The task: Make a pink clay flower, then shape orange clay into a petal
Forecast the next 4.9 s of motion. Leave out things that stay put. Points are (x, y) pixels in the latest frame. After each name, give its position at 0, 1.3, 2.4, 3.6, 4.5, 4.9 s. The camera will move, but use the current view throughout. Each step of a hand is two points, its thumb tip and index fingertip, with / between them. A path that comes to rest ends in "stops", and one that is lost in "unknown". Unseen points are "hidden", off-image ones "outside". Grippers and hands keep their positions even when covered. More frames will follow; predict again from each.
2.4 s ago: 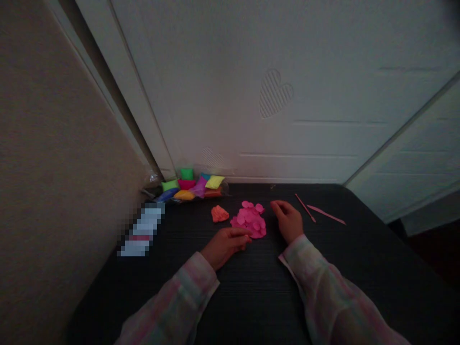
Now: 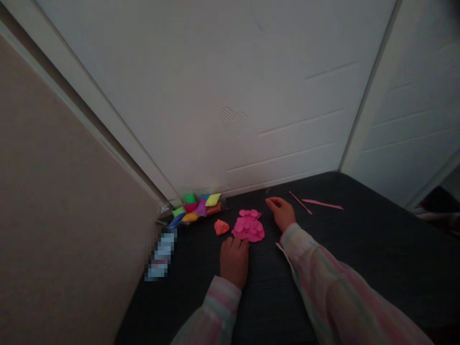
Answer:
left hand: (246, 246)/(248, 243) (253, 268)/(256, 261) (252, 265)/(256, 269) (254, 270)/(257, 270) (224, 242)/(225, 233) (224, 237)/(221, 238)
right hand: (266, 199)/(266, 201) (256, 213)/(256, 212) (245, 209)/(243, 218) (246, 212)/(244, 222) (264, 193)/(261, 202) (270, 205)/(267, 214)

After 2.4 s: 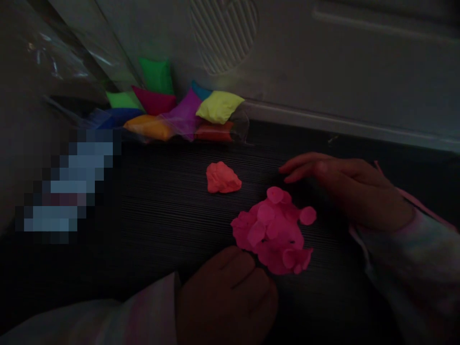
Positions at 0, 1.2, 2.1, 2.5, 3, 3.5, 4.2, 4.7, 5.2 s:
left hand: (272, 293)/(275, 295) (276, 307)/(277, 297) (224, 232)/(234, 211) (222, 210)/(214, 205) (224, 206)/(207, 208) (218, 204)/(223, 194) (217, 204)/(225, 194) (225, 209)/(220, 205) (222, 205)/(222, 196)
right hand: (310, 170)/(287, 185) (324, 184)/(281, 192) (386, 146)/(335, 163) (400, 193)/(344, 198) (404, 188)/(340, 195) (394, 182)/(332, 191) (390, 184)/(329, 192) (380, 186)/(325, 191) (295, 230)/(288, 198)

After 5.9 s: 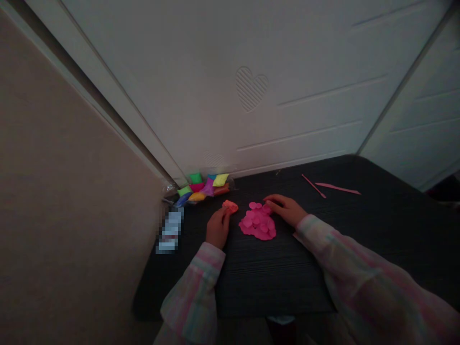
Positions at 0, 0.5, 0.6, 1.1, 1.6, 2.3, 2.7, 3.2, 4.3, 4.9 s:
pink clay flower: (258, 222) (258, 222) (258, 222) (258, 222) (258, 219) (258, 214) (255, 212) (260, 212) (265, 210) (265, 210)
left hand: (229, 214)/(230, 209) (228, 220)/(235, 225) (232, 222)/(237, 228) (243, 228)/(243, 224) (245, 218)/(243, 217) (244, 208)/(242, 205) (239, 205)/(237, 201) (244, 205)/(242, 203) (230, 201)/(227, 193) (240, 205)/(238, 209)
right hand: (266, 204)/(262, 203) (270, 198)/(265, 200) (270, 198)/(266, 201) (269, 199)/(265, 201) (269, 198)/(265, 201) (275, 189)/(266, 195) (277, 189)/(265, 195) (272, 200)/(269, 195) (282, 190)/(279, 191) (282, 190)/(278, 190)

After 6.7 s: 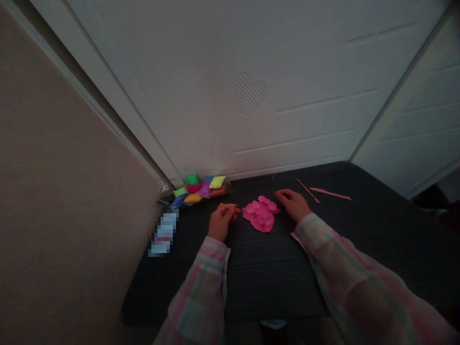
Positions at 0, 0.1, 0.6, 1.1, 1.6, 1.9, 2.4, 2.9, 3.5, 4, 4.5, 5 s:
orange clay lump: (222, 206) (222, 206) (222, 206) (224, 210) (219, 210) (221, 210) (218, 217) (220, 220) (221, 218) (212, 214) (210, 215) (208, 215)
left hand: (235, 208)/(237, 207) (236, 209)/(236, 206) (221, 205)/(219, 206) (234, 216)/(233, 216) (231, 213)/(229, 213) (230, 209)/(228, 209) (220, 209)/(223, 209) (222, 215)/(224, 214) (222, 211)/(223, 211) (220, 213)/(221, 212) (226, 215)/(229, 212) (230, 218)/(227, 204)
right hand: (277, 194)/(274, 195) (277, 194)/(273, 196) (277, 194)/(274, 195) (259, 232)/(258, 210) (270, 227)/(269, 206) (272, 228)/(272, 207) (229, 230)/(229, 211) (221, 225)/(222, 218) (228, 224)/(225, 224) (225, 222)/(221, 219) (229, 211)/(231, 214) (230, 213)/(228, 214)

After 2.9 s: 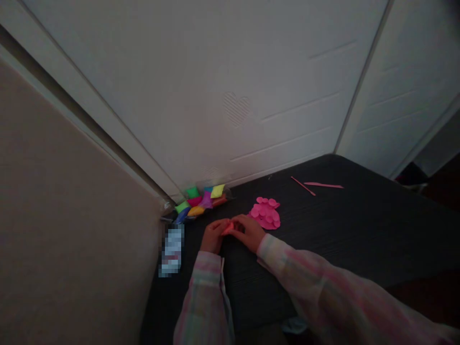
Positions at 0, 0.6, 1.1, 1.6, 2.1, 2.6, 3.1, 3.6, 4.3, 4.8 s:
orange clay lump: (227, 227) (228, 226) (218, 224) (217, 224) stops
left hand: (228, 222)/(229, 221) (227, 219)/(228, 218) (225, 221)/(226, 220) (231, 222)/(234, 218) (236, 224)/(231, 211) (232, 222)/(235, 220) (226, 218)/(226, 213) (230, 220)/(229, 219) (226, 219)/(235, 215) (227, 220)/(232, 210)
right hand: (229, 232)/(228, 225) (235, 230)/(232, 231) (232, 229)/(227, 227) (234, 217)/(236, 220) (235, 219)/(233, 220) (235, 215)/(232, 222) (234, 218)/(233, 223) (234, 220)/(235, 222) (233, 223)/(235, 222) (236, 222)/(231, 224)

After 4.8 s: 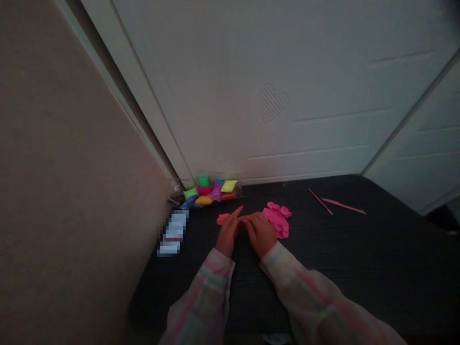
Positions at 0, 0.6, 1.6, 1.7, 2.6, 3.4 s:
left hand: (236, 217)/(242, 207) (231, 212)/(243, 214) (225, 209)/(241, 214) (221, 208)/(239, 212) (223, 209)/(242, 213) (210, 212)/(228, 220)
right hand: (245, 221)/(239, 221) (243, 225)/(236, 222) (240, 227)/(234, 231) (241, 227)/(232, 226) (234, 234)/(233, 238) (229, 252)/(221, 247)

